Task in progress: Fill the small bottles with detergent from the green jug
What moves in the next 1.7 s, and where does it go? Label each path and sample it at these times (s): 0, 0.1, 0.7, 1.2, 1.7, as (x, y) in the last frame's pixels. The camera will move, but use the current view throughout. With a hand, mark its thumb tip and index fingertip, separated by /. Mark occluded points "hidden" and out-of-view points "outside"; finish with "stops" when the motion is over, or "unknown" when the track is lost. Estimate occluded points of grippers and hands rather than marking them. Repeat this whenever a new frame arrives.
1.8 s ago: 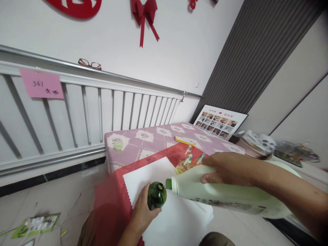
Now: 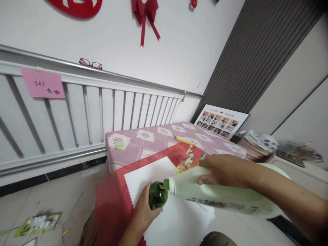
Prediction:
pale green detergent jug: (221, 191) (222, 194) (207, 185) (171, 169) (168, 172)
black pump cap: hidden hidden hidden (194, 188) (187, 184)
right hand: (201, 178)/(205, 178) (203, 180)/(206, 180) (207, 167)/(211, 174) (177, 177)/(178, 173) (187, 187)/(185, 182)

